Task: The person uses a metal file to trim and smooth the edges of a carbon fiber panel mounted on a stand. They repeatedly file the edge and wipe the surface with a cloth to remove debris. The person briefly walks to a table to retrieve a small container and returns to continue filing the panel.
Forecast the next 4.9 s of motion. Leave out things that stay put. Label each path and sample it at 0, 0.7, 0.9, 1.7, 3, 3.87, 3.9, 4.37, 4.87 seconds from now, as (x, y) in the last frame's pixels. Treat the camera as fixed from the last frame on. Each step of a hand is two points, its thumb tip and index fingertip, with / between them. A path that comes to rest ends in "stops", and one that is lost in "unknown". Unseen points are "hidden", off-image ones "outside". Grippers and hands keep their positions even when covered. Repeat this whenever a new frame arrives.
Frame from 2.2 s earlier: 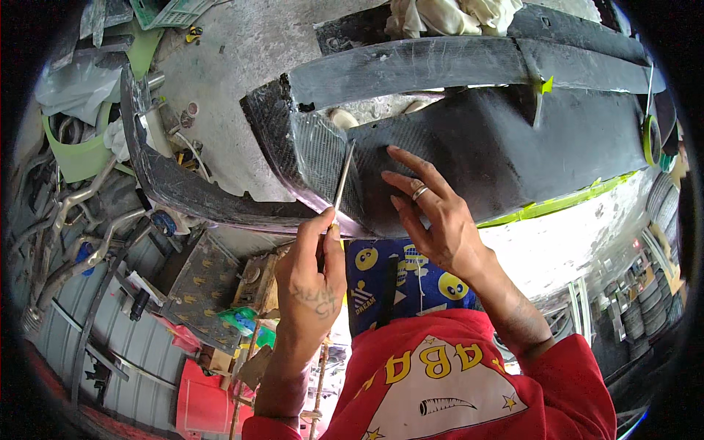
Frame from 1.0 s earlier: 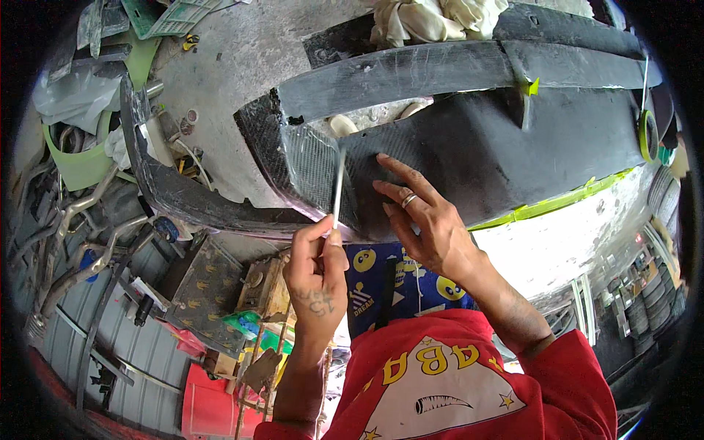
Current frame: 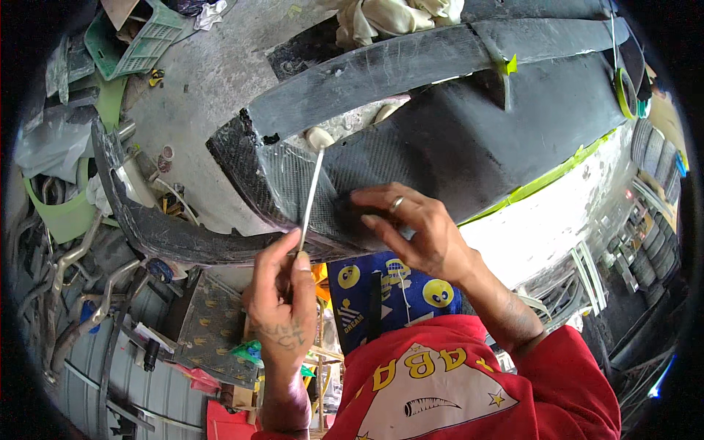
slim metal file: (307, 218) (324, 203) (324, 204) (329, 202) (337, 179) (331, 185) (332, 187) (341, 209) (324, 219)
left hand: (299, 261)/(293, 233) (310, 246)/(309, 221) (309, 246)/(308, 222) (316, 248)/(316, 222) (311, 219)/(321, 195) (308, 229)/(314, 201) (309, 230)/(315, 201) (319, 253)/(319, 226) (297, 263)/(299, 239)
right hand: (371, 228)/(355, 198) (342, 236)/(344, 166) (341, 239)/(346, 167) (344, 239)/(347, 168) (340, 237)/(354, 154) (342, 239)/(355, 156) (343, 240)/(356, 156) (386, 225)/(409, 156) (417, 206)/(412, 166)

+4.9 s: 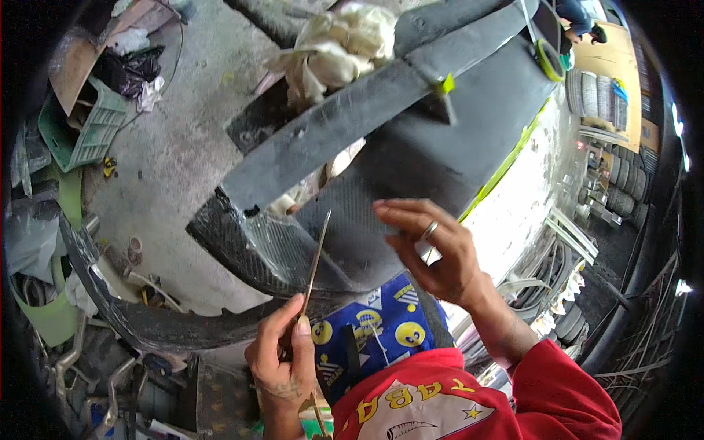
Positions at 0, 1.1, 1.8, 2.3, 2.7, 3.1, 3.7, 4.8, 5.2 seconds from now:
slim metal file: (312, 275) (243, 295) (253, 295) (259, 297) (263, 299) (266, 301) (253, 299) (253, 302) (264, 297)
off-white wiping cloth: (336, 53) (376, 185) (382, 156) (394, 188) (405, 157) (430, 211) (357, 236) (473, 134) (406, 178)
left hand: (300, 323)/(294, 300) (243, 351)/(230, 325) (252, 346)/(240, 321) (255, 348)/(241, 322) (262, 351)/(250, 327) (261, 351)/(250, 327) (255, 351)/(240, 327) (253, 355)/(241, 332) (254, 347)/(240, 324)
right hand: (395, 236)/(380, 202) (372, 226)/(348, 197) (384, 197)/(374, 184) (395, 229)/(384, 195) (407, 196)/(388, 186) (438, 240)/(410, 223) (352, 270)/(326, 245) (485, 146)/(481, 126) (395, 215)/(387, 196)

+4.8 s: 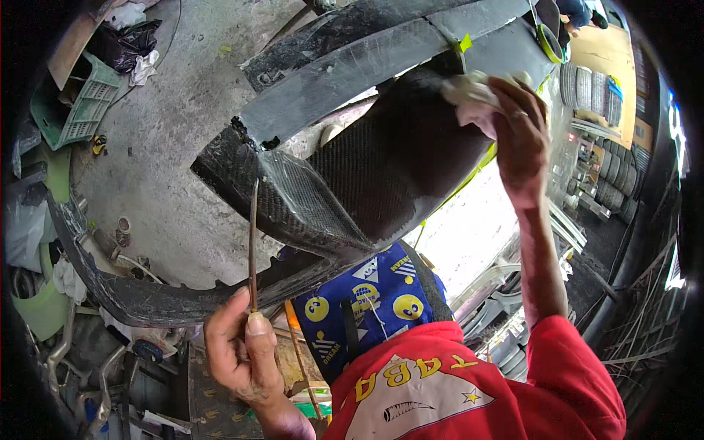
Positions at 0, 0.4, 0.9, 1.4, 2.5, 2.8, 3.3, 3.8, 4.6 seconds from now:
slim metal file: (253, 262) (265, 257) (272, 258) (333, 246) (338, 260) (284, 304) (264, 299) (247, 256) (356, 160)
off-white wiping cloth: (480, 99) (412, 139) (452, 80) (392, 251) (400, 245) (433, 189) (398, 137) (396, 176) (372, 208)
left hand: (253, 322)/(239, 296) (253, 315)/(238, 288) (268, 317)/(254, 293) (310, 298)/(302, 274) (312, 306)/(310, 278) (262, 334)/(264, 309) (228, 337)/(229, 309) (214, 300)/(217, 266) (329, 216)/(332, 177)
right hand: (491, 111)/(487, 92) (401, 174)/(396, 154) (431, 90)/(435, 82) (397, 271)/(392, 241) (413, 260)/(411, 236) (442, 194)/(452, 172) (382, 153)/(371, 128) (371, 189)/(373, 167) (386, 143)/(360, 122)

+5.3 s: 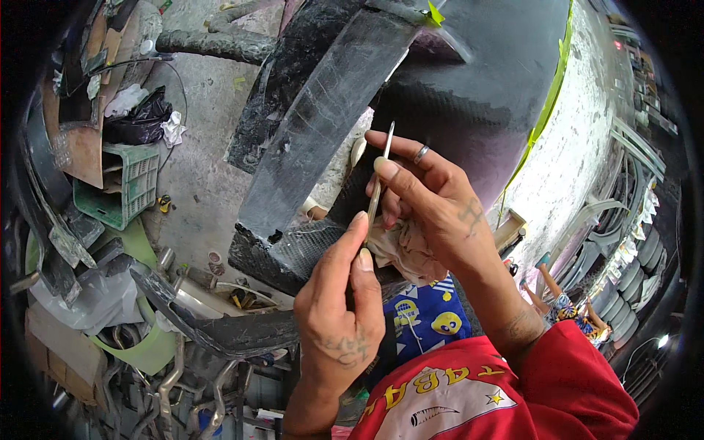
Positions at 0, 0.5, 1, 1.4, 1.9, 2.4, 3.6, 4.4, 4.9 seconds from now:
slim metal file: (376, 192) (368, 190) (372, 189) (377, 193) (383, 189) (386, 189) (401, 181) (405, 179) (401, 166)
off-white wiping cloth: (405, 244) (402, 246) (404, 246) (406, 246) (413, 248) (414, 246) (412, 234) (417, 231) (432, 225)
left hand: (360, 260)/(358, 220) (348, 250)/(343, 215) (353, 249)/(351, 213) (367, 247)/(361, 211) (376, 241)/(370, 205) (380, 244)/(374, 209) (400, 238)/(394, 202) (408, 236)/(404, 204) (409, 219)/(402, 188)
right hand: (384, 165)/(369, 140) (378, 173)/(365, 140) (380, 172)/(368, 139) (381, 173)/(370, 139) (383, 171)/(372, 139) (385, 170)/(375, 137) (394, 171)/(380, 133) (403, 184)/(389, 144) (407, 173)/(402, 126)

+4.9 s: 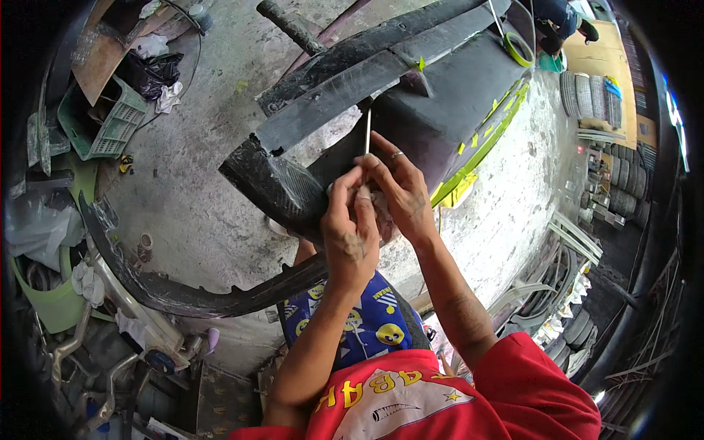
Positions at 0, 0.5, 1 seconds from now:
left hand: (364, 190)/(363, 171) (357, 199)/(355, 173) (351, 202)/(352, 173)

